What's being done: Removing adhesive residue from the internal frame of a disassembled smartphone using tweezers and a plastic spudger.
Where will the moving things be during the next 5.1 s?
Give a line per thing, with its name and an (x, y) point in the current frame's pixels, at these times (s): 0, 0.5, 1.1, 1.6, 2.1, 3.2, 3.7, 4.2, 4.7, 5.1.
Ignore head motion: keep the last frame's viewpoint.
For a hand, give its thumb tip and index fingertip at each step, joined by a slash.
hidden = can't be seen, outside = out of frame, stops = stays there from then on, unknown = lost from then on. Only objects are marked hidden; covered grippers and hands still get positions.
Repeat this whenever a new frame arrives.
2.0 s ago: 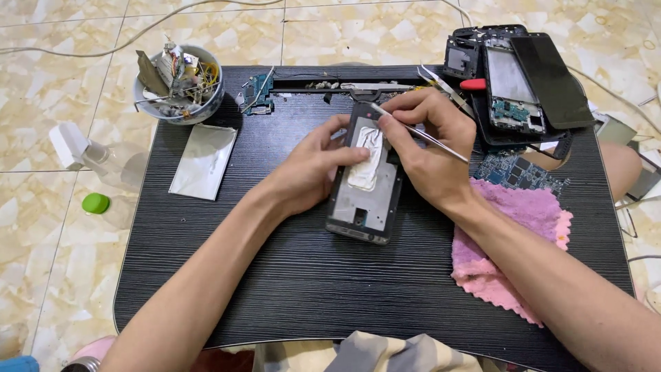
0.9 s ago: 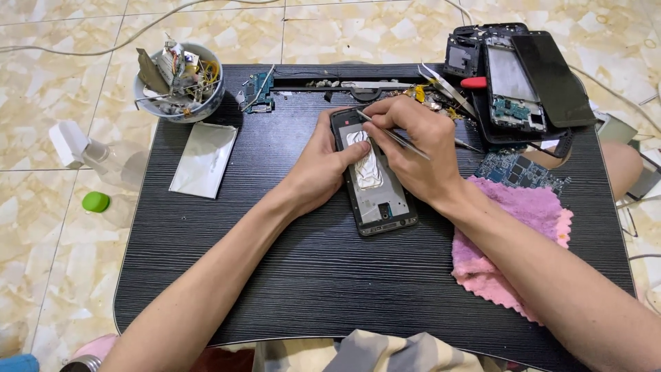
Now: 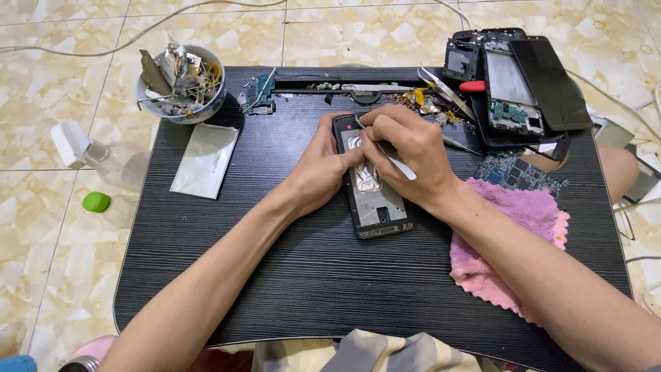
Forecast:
right hand: (363, 128)/(374, 144) (364, 127)/(379, 146) (360, 128)/(373, 143) (360, 128)/(373, 143) (365, 126)/(378, 144) (362, 126)/(375, 142) (368, 123)/(379, 144) (366, 124)/(377, 143) (374, 122)/(385, 140) (367, 121)/(380, 140)

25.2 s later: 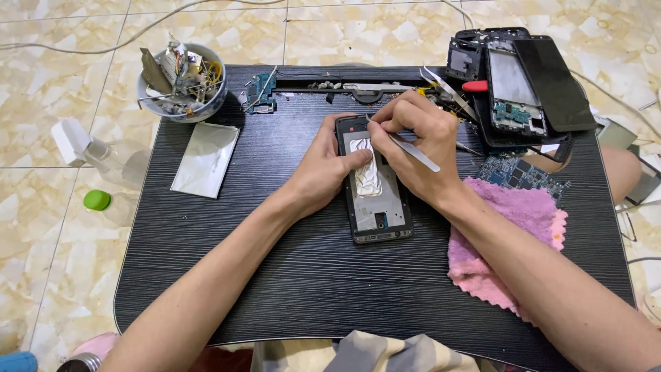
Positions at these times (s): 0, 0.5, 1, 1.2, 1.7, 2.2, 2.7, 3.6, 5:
right hand: (373, 119)/(390, 139) (374, 121)/(390, 142) (373, 120)/(389, 139) (374, 121)/(389, 141) (380, 119)/(395, 141) (375, 120)/(388, 139) (379, 117)/(392, 128) (376, 119)/(387, 122) (369, 120)/(382, 131)

